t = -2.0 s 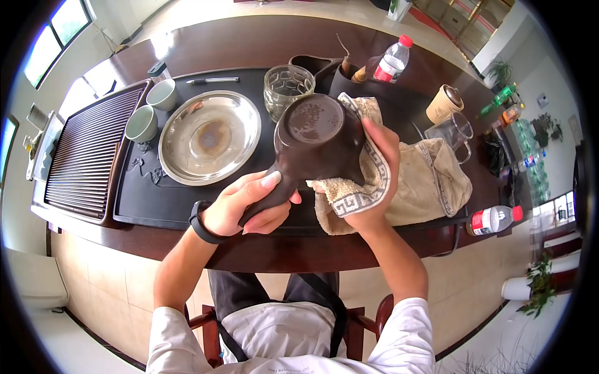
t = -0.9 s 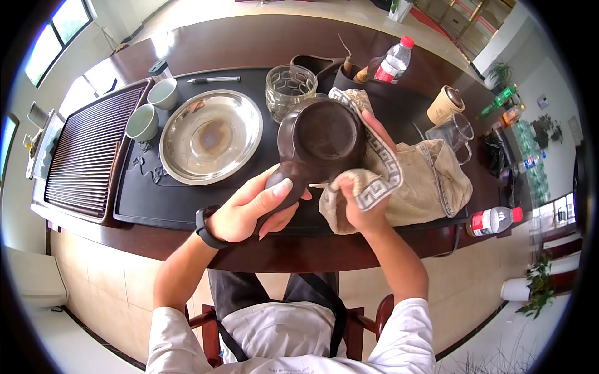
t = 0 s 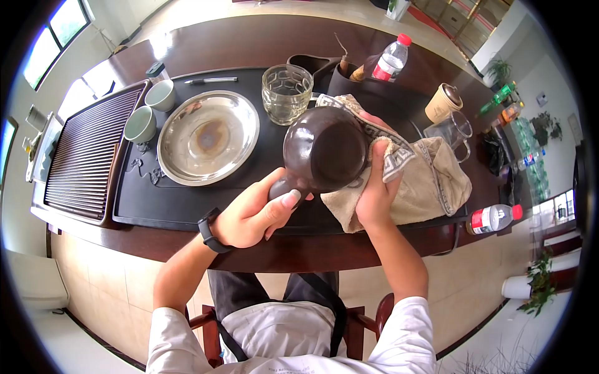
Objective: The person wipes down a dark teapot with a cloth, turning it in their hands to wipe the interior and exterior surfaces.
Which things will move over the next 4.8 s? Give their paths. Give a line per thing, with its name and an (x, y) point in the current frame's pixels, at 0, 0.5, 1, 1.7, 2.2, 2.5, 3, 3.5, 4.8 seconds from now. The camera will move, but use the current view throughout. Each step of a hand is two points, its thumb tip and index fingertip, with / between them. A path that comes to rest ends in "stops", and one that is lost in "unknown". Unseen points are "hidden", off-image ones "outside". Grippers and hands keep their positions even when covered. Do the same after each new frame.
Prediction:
dark brown side-handle teapot: (325, 151) (310, 130) (327, 150) (330, 147) (334, 153) (335, 155) (327, 142) (330, 150) (318, 138)
beige towel with gray patterned border: (376, 155) (361, 159) (367, 169) (364, 171) (373, 163) (374, 160) (375, 160) (360, 168) (365, 160)
left hand: (292, 194)/(306, 193) (294, 187)/(289, 169) (304, 205)/(300, 181) (305, 201)/(300, 177) (308, 207)/(302, 180) (311, 211)/(307, 182) (301, 193)/(302, 183) (304, 198)/(301, 173) (294, 188)/(300, 182)
right hand: (378, 145)/(364, 115) (337, 202)/(370, 104) (352, 152)/(357, 111) (317, 198)/(369, 102) (338, 176)/(370, 113) (364, 150)/(370, 120) (413, 149)/(368, 105) (364, 147)/(346, 112) (367, 153)/(355, 104)

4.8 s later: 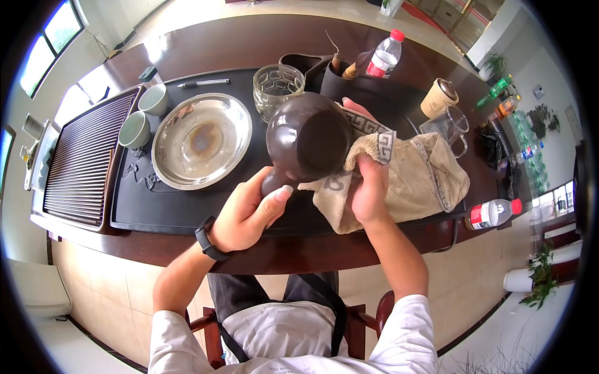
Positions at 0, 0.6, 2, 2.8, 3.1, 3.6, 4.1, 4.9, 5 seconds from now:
dark brown side-handle teapot: (309, 138) (317, 146) (322, 154) (325, 155) (326, 153) (319, 147) (315, 144) (310, 139) (310, 139)
beige towel with gray patterned border: (357, 159) (354, 161) (357, 154) (363, 151) (371, 153) (359, 152) (350, 153) (351, 155) (353, 158)
left hand: (286, 189)/(292, 183) (295, 196)/(288, 173) (299, 203)/(295, 187) (300, 205)/(296, 187) (296, 201)/(293, 187) (294, 197)/(293, 185) (289, 193)/(283, 177) (284, 186)/(286, 181) (283, 188)/(286, 181)
right hand: (358, 152)/(345, 102) (356, 150)/(342, 108) (338, 163)/(344, 106) (357, 155)/(353, 108) (382, 141)/(367, 102) (345, 157)/(353, 104) (334, 161)/(347, 101) (343, 152)/(352, 103) (349, 145)/(354, 105)

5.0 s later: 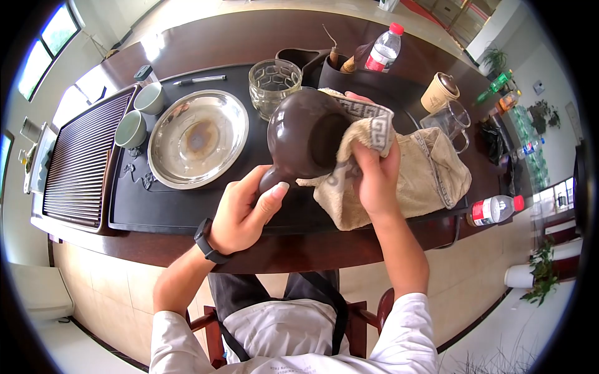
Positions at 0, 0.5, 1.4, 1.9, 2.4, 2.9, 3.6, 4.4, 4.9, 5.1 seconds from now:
dark brown side-handle teapot: (307, 135) (304, 135) (310, 173) (308, 169) (311, 173) (308, 171) (309, 176) (309, 179) (286, 186) (264, 165)
beige towel with gray patterned border: (352, 154) (346, 160) (352, 147) (347, 168) (355, 169) (367, 148) (351, 172) (360, 176) (370, 148) (368, 153)
left hand: (280, 186)/(283, 179) (285, 191)/(279, 164) (286, 205)/(276, 178) (281, 199)/(266, 169) (283, 202)/(270, 173) (281, 199)/(267, 167) (284, 201)/(269, 173) (287, 205)/(269, 175) (284, 214)/(271, 179) (269, 215)/(267, 184)
right hand: (348, 141)/(353, 100) (334, 172)/(335, 101) (348, 183)/(352, 109) (312, 211)/(330, 114) (345, 186)/(338, 132) (430, 140)/(365, 98) (347, 184)/(348, 145) (334, 181)/(327, 132) (418, 129)/(365, 97) (419, 155)/(360, 93)

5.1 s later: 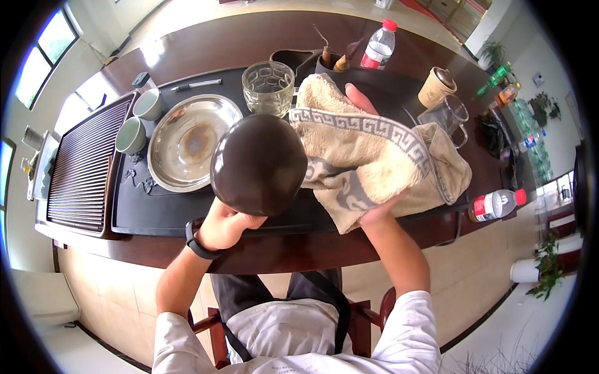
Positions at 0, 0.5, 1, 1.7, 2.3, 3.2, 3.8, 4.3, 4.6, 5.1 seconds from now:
dark brown side-handle teapot: (258, 165) (301, 207) (294, 247) (299, 220) (304, 222) (265, 141) (227, 130) (232, 128) (250, 124) (269, 139)
beige towel with gray patterned border: (356, 150) (344, 180) (334, 173) (335, 186) (346, 164) (355, 150) (345, 145) (321, 142) (337, 140) (309, 154)
left hand: (264, 214)/(262, 185) (288, 223)/(283, 196) (284, 242)/(283, 221) (286, 218)/(281, 198) (288, 220)/(282, 200) (276, 190)/(256, 159) (251, 168)/(249, 170) (252, 171)/(250, 166) (254, 179)/(238, 162) (273, 205)/(246, 186)
right hand: (406, 150)/(347, 90) (316, 208)/(310, 146) (340, 160)/(331, 149) (316, 218)/(317, 163) (357, 150)/(335, 136) (377, 128)/(349, 107) (395, 135)/(353, 118) (382, 128)/(335, 112) (306, 181)/(316, 142) (287, 188)/(282, 158)

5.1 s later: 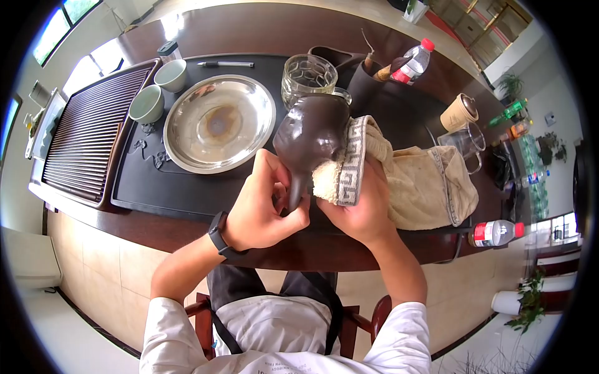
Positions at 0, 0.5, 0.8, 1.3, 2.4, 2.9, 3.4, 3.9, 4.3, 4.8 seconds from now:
dark brown side-handle teapot: (312, 135) (317, 141) (319, 142) (322, 149) (311, 136) (308, 130) (309, 134) (306, 133) (306, 131) (311, 133)
beige towel with gray patterned border: (354, 159) (351, 166) (350, 169) (354, 167) (354, 158) (377, 152) (379, 157) (381, 159) (374, 156) (375, 157)
left hand: (304, 203)/(281, 179) (307, 208)/(283, 184) (308, 210)/(287, 183) (312, 214)/(294, 188) (307, 206)/(286, 183) (303, 197)/(281, 178) (306, 201)/(287, 181) (311, 198)/(287, 183) stops
right hand: (322, 188)/(329, 158) (317, 196)/(317, 173) (321, 197)/(316, 179) (324, 195)/(325, 176) (344, 187)/(341, 168) (373, 182)/(370, 154) (363, 189)/(363, 164) (359, 192)/(363, 158) (353, 189)/(357, 158) (351, 182)/(359, 148)

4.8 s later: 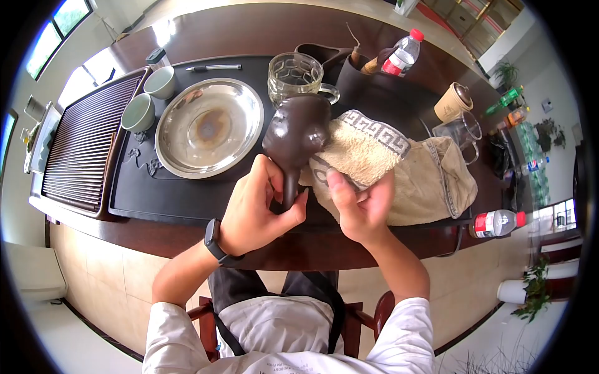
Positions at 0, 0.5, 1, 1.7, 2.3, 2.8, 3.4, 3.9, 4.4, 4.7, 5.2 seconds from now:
dark brown side-handle teapot: (296, 132) (305, 141) (308, 144) (305, 141) (306, 141) (311, 146) (310, 146) (307, 146) (298, 135) (303, 140) (305, 144)
beige towel with gray patterned border: (360, 152) (364, 159) (364, 167) (357, 161) (356, 161) (359, 170) (356, 168) (347, 159) (369, 157) (364, 152) (349, 151)
left hand: (303, 198)/(275, 186) (302, 200)/(281, 190) (297, 202)/(279, 191) (297, 205)/(281, 190) (298, 200)/(280, 192) (298, 206)/(282, 193) (300, 206)/(281, 195) (300, 211)/(282, 195) (292, 194)/(274, 184) (299, 204)/(277, 189) (303, 207)/(284, 193)
right hand: (337, 180)/(344, 144) (336, 175)/(346, 157) (336, 180)/(353, 155) (334, 185)/(342, 163) (335, 178)/(339, 164) (330, 188)/(346, 158) (329, 181)/(342, 164) (325, 172)/(337, 151) (370, 159)/(381, 141) (349, 168)/(362, 153) (339, 167)/(342, 153)

